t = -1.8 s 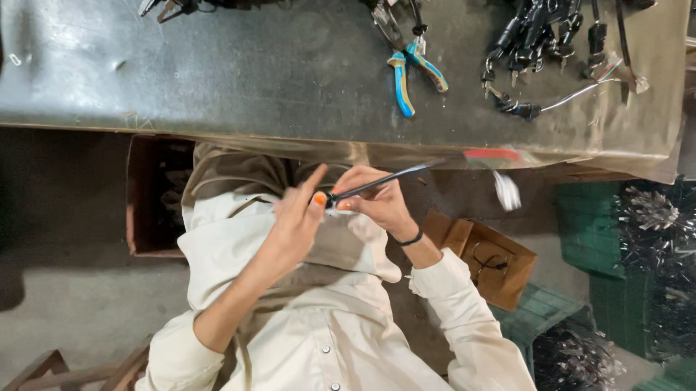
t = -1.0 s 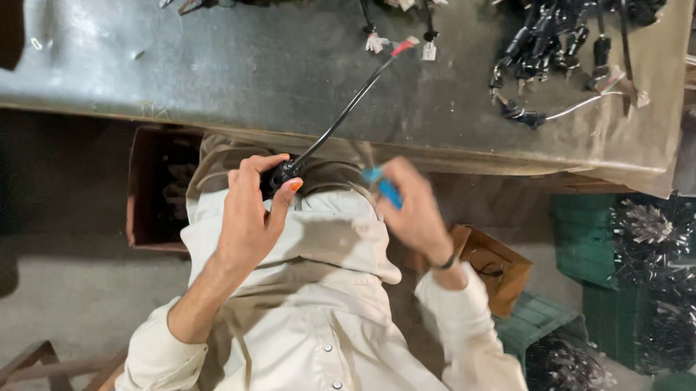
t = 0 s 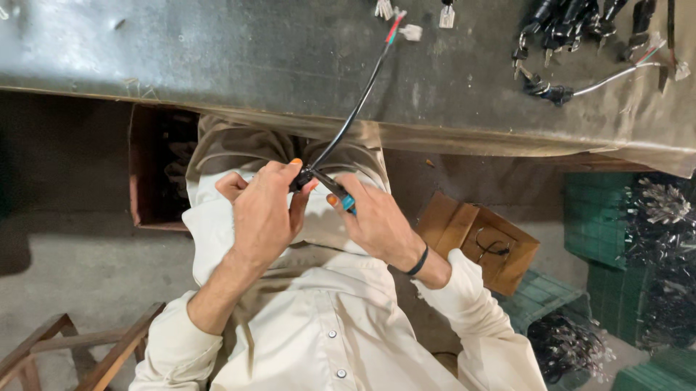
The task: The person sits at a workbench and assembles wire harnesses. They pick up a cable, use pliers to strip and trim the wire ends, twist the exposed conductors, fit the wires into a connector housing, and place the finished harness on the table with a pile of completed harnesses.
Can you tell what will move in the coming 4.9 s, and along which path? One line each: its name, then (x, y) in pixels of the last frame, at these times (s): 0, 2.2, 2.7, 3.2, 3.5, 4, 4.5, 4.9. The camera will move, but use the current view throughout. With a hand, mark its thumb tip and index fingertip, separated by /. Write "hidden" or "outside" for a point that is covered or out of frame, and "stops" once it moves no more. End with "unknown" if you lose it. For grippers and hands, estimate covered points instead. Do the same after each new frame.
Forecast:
blue-handled pliers: (343, 198) (418, 28) (458, 63) stops
black key-switch wire harness: hidden hidden hidden hidden (399, 136) (332, 126) (270, 129) (312, 154)
left hand: (310, 184)/(296, 164) outside unknown
right hand: (336, 205)/(336, 185) (375, 50)/outside (381, 45)/outside (397, 54)/(451, 8) (394, 137)/(386, 125) (428, 137)/(426, 123) (335, 233)/(352, 235) (384, 222)/(405, 234)

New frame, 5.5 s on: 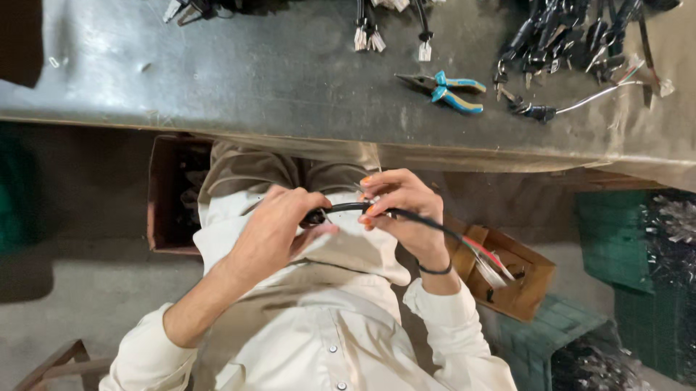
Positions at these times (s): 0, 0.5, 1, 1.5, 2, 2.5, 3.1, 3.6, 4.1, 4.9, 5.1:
blue-handled pliers: (442, 88) (442, 88) (442, 88) (442, 88) (442, 88) (442, 88) (348, 205) (337, 201) (332, 213) (341, 211) (338, 215)
black key-switch wire harness: (398, 212) (422, 228) (415, 281) (406, 286) (428, 191) (390, 187) (327, 137) (354, 175) (336, 139) (347, 185) (344, 167)
left hand: (330, 230)/(324, 204) (318, 252)/(332, 249) (326, 251)/(323, 231) (331, 242)/(329, 224) (344, 212)/(365, 203) (341, 213)/(340, 169) (293, 184)/(280, 162) (306, 215)/(296, 195) (297, 197)/(279, 179) (309, 224)/(297, 203) (307, 212)/(290, 193)
right hand: (366, 220)/(376, 210) (348, 231)/(356, 225) (349, 256)/(344, 241) (348, 251)/(343, 237) (356, 215)/(351, 210) (360, 198)/(358, 188) (361, 236)/(344, 201) (327, 196)/(329, 188) (324, 217)/(327, 198) (339, 216)/(334, 202) (338, 222)/(332, 200)

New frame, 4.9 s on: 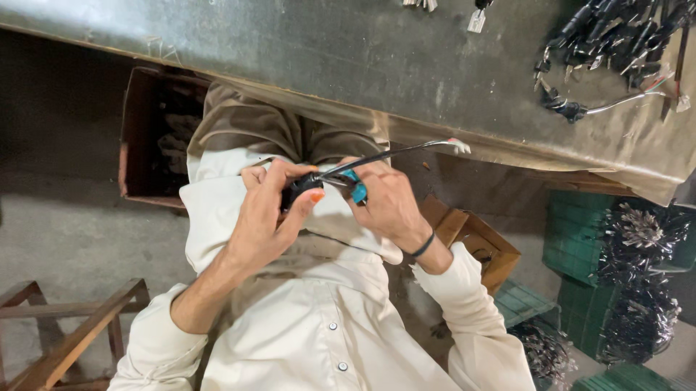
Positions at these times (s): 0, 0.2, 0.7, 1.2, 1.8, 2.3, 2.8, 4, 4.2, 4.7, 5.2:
blue-handled pliers: (352, 186) (350, 190) (344, 189) (346, 195) (348, 198) (370, 187) (353, 195) (477, 41) stops
black key-switch wire harness: (367, 160) (365, 140) (364, 135) (371, 141) (365, 158) (398, 188) (362, 135) hidden hidden hidden hidden
black key-switch wire harness: hidden hidden hidden hidden hidden hidden hidden hidden (400, 114) (297, 112) (322, 160)
left hand: (320, 197)/(309, 172) (318, 183)/(303, 160) (315, 178)/(299, 159) (318, 182)/(308, 162) (315, 187)/(315, 167) (334, 222)/(321, 200) (321, 189)/(308, 171) outside (389, 189)/(391, 172) (334, 166)/(350, 149) (312, 131)/(341, 106)
right hand: (347, 190)/(344, 175) (347, 197)/(344, 172) (338, 197)/(338, 175) (337, 198)/(343, 181) (338, 202)/(343, 185) (352, 186)/(356, 169) (348, 199)/(351, 180) (436, 63)/(486, 23) (394, 137)/(414, 117) (349, 209)/(362, 205) (384, 236)/(403, 247)

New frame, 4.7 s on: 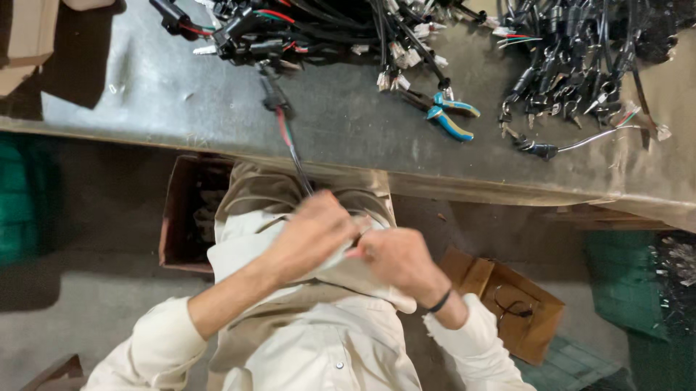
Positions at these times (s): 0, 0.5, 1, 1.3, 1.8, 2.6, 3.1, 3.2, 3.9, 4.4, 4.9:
blue-handled pliers: (438, 108) (438, 108) (438, 108) (438, 108) (438, 108) (438, 108) (438, 108) (442, 110) (343, 218) (342, 233) (345, 237)
black key-switch wire harness: (301, 176) (320, 211) (408, 248) (395, 222) (404, 285) (412, 201) (390, 192) (384, 164) (360, 175) (350, 167) (360, 164)
left hand: (334, 217)/(346, 202) (311, 189)/(332, 167) (349, 237)/(341, 206) (331, 260)/(349, 252) (337, 264)/(334, 248) (362, 236)/(368, 205) (347, 233)/(330, 196) (335, 222)/(317, 193) (317, 227)/(306, 210) (314, 224)/(302, 205) (322, 229)/(309, 208)
right hand: (353, 256)/(365, 251) (381, 276)/(397, 283) (369, 254)/(376, 234) (363, 242)/(360, 232) (359, 270)/(353, 257) (368, 231)/(364, 224) (419, 152)/(436, 148) (442, 132)/(460, 127) (345, 226)/(350, 205) (339, 240)/(336, 219) (338, 241)/(337, 221)

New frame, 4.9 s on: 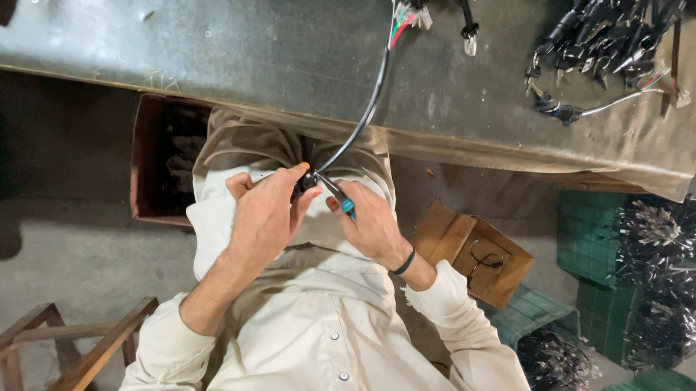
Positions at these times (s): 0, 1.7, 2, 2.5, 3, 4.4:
blue-handled pliers: (343, 201) (423, 48) stops
black key-switch wire harness: hidden outside (393, 181) (301, 159) (293, 139) (407, 284)
left hand: (318, 193)/(304, 169) outside (367, 232)/(374, 217) (296, 117)/(310, 97) (350, 192)/(363, 173) (328, 239)/(323, 218)
right hand: (334, 204)/(334, 183) (397, 74)/(440, 31) (389, 144)/(380, 128) (362, 211)/(367, 197) (352, 238)/(368, 242) (371, 259)/(356, 237)

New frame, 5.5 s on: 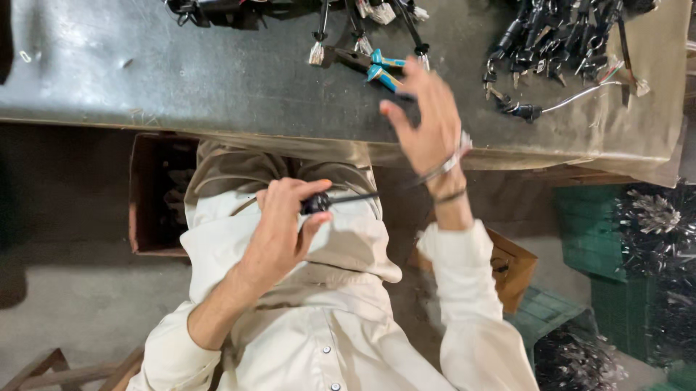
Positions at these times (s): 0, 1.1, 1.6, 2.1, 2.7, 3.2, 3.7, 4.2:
blue-handled pliers: (377, 67) (377, 67) (377, 67) (377, 67) (347, 215) (333, 201) (325, 212) (326, 219)
black key-switch wire harness: (370, 195) (381, 203) (379, 207) (367, 199) (331, 149) (345, 174) (337, 151) (341, 152)
left hand: (327, 214)/(318, 184) (334, 238)/(321, 206) (332, 238)/(321, 206) (318, 217)/(305, 193) (292, 192)/(273, 169) (305, 221)/(288, 196) (292, 204)/(276, 185) (298, 211)/(283, 192)
right hand: (385, 107)/(403, 83) (368, 213)/(362, 211) (371, 227)/(354, 208) (339, 217)/(347, 211) (362, 243)/(348, 214) (328, 193)/(324, 179) (318, 216)/(315, 194) (321, 225)/(323, 204)

